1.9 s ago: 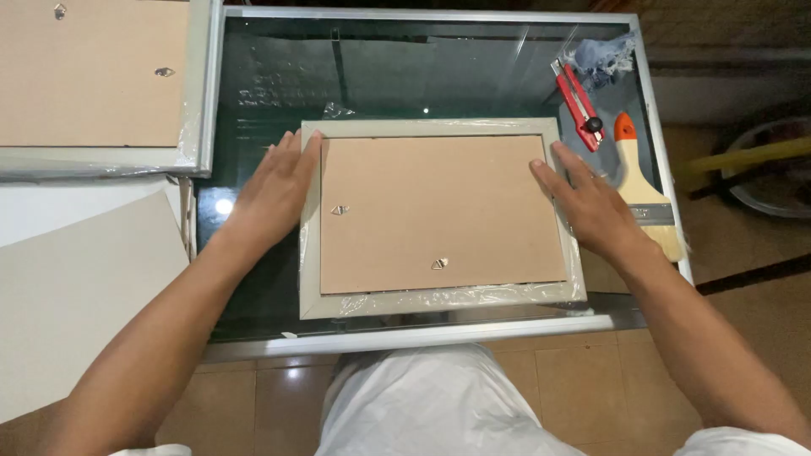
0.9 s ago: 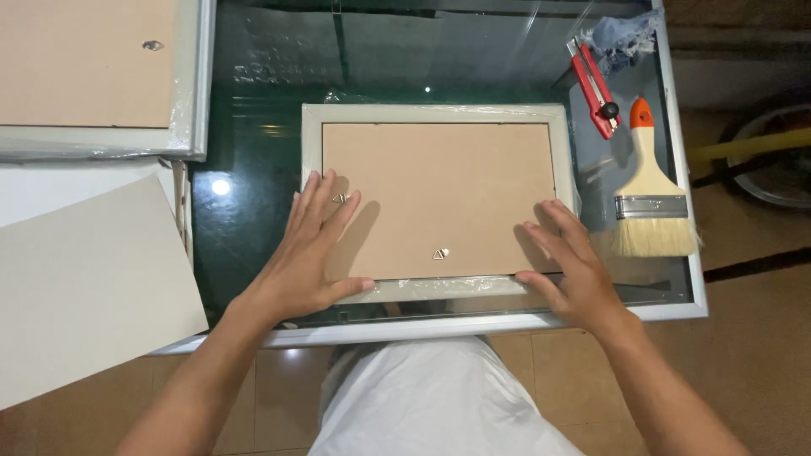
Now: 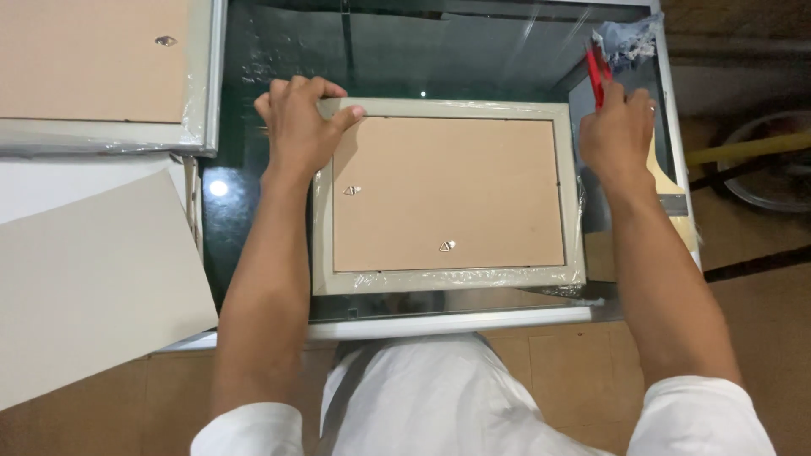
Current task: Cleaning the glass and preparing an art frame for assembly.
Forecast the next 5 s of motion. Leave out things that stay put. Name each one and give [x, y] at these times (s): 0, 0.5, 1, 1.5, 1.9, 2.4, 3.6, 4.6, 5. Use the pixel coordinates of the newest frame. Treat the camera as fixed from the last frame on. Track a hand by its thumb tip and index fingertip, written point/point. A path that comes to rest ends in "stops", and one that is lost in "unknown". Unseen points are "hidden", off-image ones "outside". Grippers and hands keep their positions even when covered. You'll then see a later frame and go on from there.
cream picture frame with poster: [447, 194] [466, 178] [468, 180] [469, 181] [465, 181] stops
red utility knife: [598, 79] [426, 137] [388, 126] [391, 252] [425, 133] [401, 96] [628, 121] [526, 209] [386, 126]
left hand: [357, 113]/[341, 102] [360, 83]/[360, 76] [356, 85]/[359, 81] [345, 81]/[352, 83] [341, 77]/[347, 79] [348, 80]/[348, 80] [361, 85]/[352, 87] [354, 88]/[347, 92] [345, 82]/[344, 90]
right hand: [603, 115]/[605, 92] [456, 167]/[440, 123] [406, 141]/[394, 114] [418, 267]/[399, 240] [461, 140]/[430, 123] [430, 93]/[405, 85] [649, 131]/[638, 106] [546, 225]/[534, 190] [403, 134]/[385, 119]

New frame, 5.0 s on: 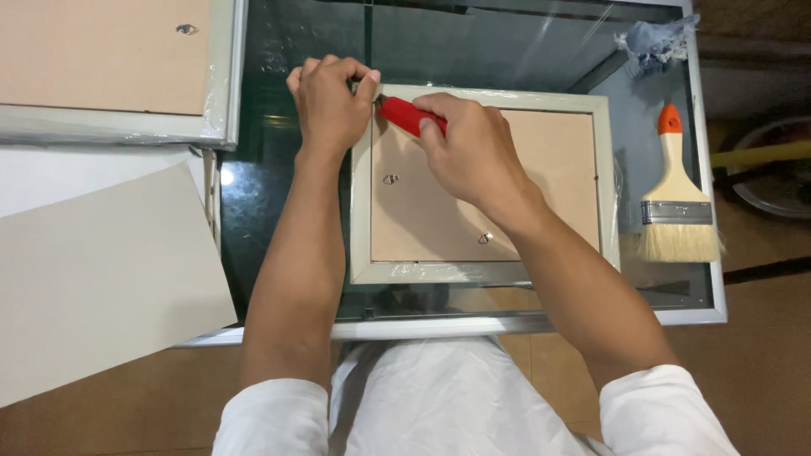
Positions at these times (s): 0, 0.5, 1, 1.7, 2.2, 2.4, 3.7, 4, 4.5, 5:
red utility knife: [417, 119] [422, 267] [514, 244] [491, 165] [410, 128] [415, 242] [490, 129] [417, 92] [530, 94] [643, 113]
left hand: [370, 76]/[367, 84] [374, 76]/[367, 84] [376, 74]/[367, 82] [369, 69]/[362, 85] [365, 64]/[360, 79] [367, 63]/[361, 81] [354, 65]/[352, 57] [351, 70]/[350, 51] [378, 76]/[367, 75] [381, 74]/[366, 82]
right hand: [433, 127]/[414, 112] [450, 279]/[426, 255] [543, 244]/[509, 242] [514, 173]/[500, 146] [427, 135]/[412, 116] [434, 247]/[417, 220] [519, 128]/[495, 118] [438, 92]/[414, 83] [570, 90]/[535, 92] [676, 117]/[658, 100]

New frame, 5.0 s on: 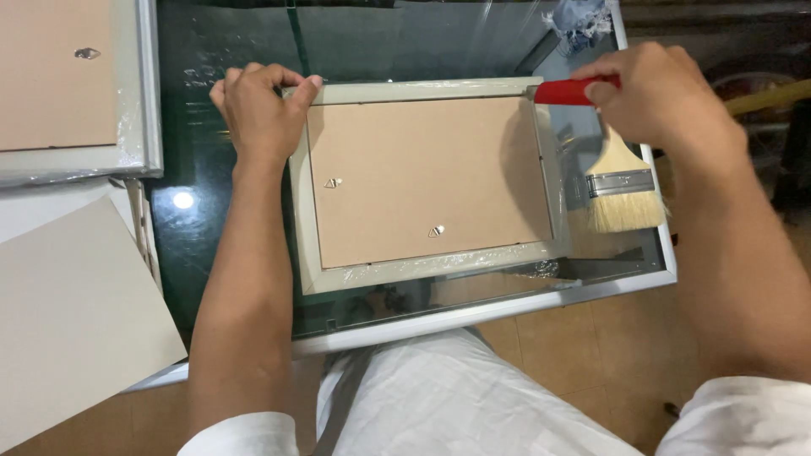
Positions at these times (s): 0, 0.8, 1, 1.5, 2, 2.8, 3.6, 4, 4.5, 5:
red utility knife: [577, 91] [607, 244] [526, 177] [323, 118] [331, 271] [601, 230] [331, 97] [433, 87] [577, 93] [595, 216]
left hand: [315, 81]/[302, 92] [315, 78]/[302, 91] [308, 77]/[300, 90] [299, 80]/[295, 82] [301, 78]/[296, 83] [305, 79]/[298, 84] [288, 82]/[290, 82] [290, 81]/[291, 82] [287, 77]/[286, 80] [285, 76]/[285, 79]
right hand: [607, 91]/[589, 76] [634, 250]/[618, 239] [558, 185]/[544, 153] [358, 118]/[346, 101] [393, 265]/[366, 249] [650, 225]/[599, 227] [369, 89]/[339, 90] [463, 76]/[440, 80] [612, 95]/[584, 77] [621, 224]/[590, 207]

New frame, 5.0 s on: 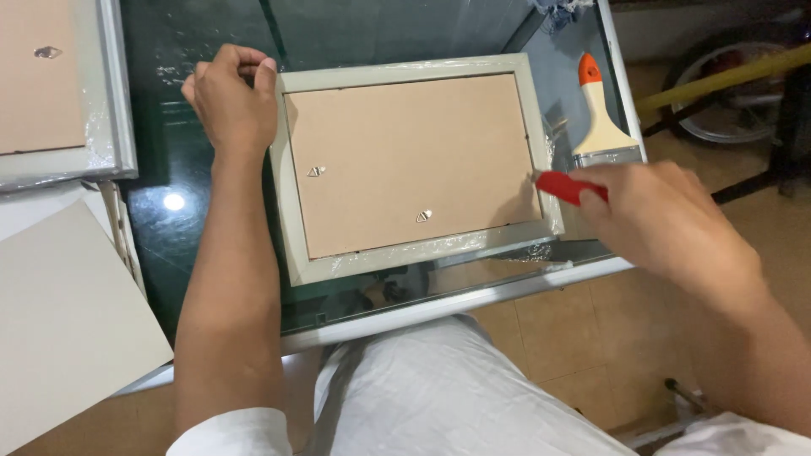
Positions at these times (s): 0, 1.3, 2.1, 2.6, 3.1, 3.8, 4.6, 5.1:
red utility knife: [578, 191] [355, 202] [553, 26] stops
left hand: [264, 65]/[263, 68] [271, 69]/[271, 73] [297, 91]/[287, 80] [330, 104]/[331, 94] [308, 107]/[300, 90] [287, 177]/[280, 174] [358, 252]/[357, 250] [368, 261]/[359, 255]
right hand: [607, 201]/[576, 185] [419, 213]/[389, 187] [482, 84]/[475, 64] [463, 90]/[470, 78] [504, 92]/[503, 82] [520, 139]/[528, 135] [497, 227]/[495, 225] [488, 229]/[497, 232]

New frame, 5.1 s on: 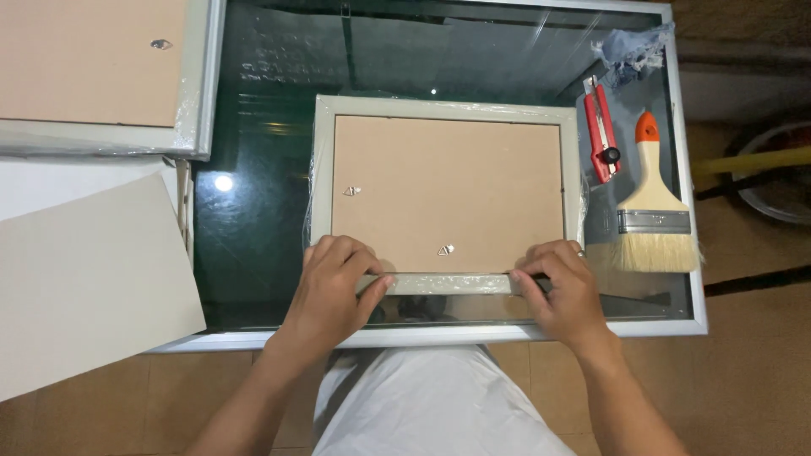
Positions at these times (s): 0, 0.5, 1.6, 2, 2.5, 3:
left hand: [388, 281]/[380, 275] [328, 192]/[320, 178] [394, 122]/[389, 121] [379, 115]/[377, 108] [339, 185]/[333, 193] [345, 195]/[340, 202]
right hand: [512, 271]/[521, 276] [559, 181]/[571, 180] [512, 126]/[521, 125] [550, 115]/[551, 110] [563, 183]/[567, 181] [556, 185]/[562, 186]

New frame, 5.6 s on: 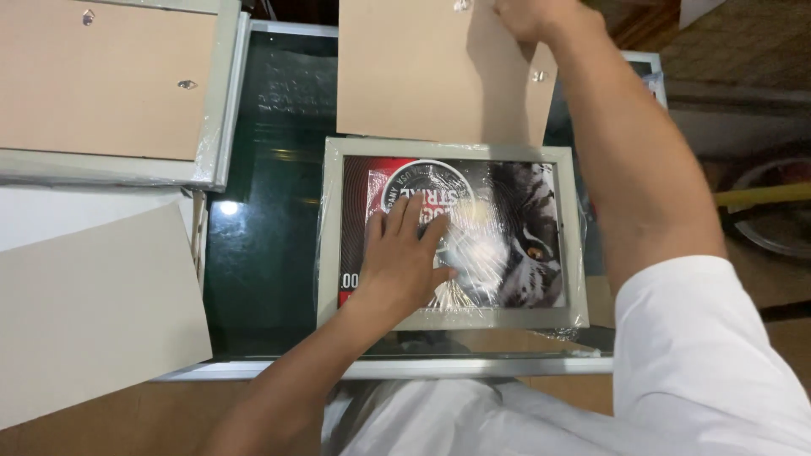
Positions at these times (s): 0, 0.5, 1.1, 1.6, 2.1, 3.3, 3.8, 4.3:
cream picture frame with poster: [452, 233] [453, 244] [456, 236] [471, 189] [459, 231] [449, 234] [449, 234] [458, 232]
tan backing board with hangers: [444, 66] [437, 82] stops
clear plastic film sheet: [454, 233] [455, 243] [456, 234] [471, 182] [457, 230] [446, 236] [442, 97] [448, 87]
left hand: [452, 273]/[439, 219] [446, 200]/[443, 163] [439, 158]/[441, 146] [386, 194]/[369, 189] [449, 359]/[462, 343] [445, 400]/[471, 375] unknown
right hand: [505, 7]/[502, 9] [517, 131]/[513, 125] [521, 371]/[487, 330] [579, 207]/[571, 184] [436, 144]/[439, 140] [453, 229]/[467, 213] [478, 104]/[490, 71] [547, 183]/[554, 157]

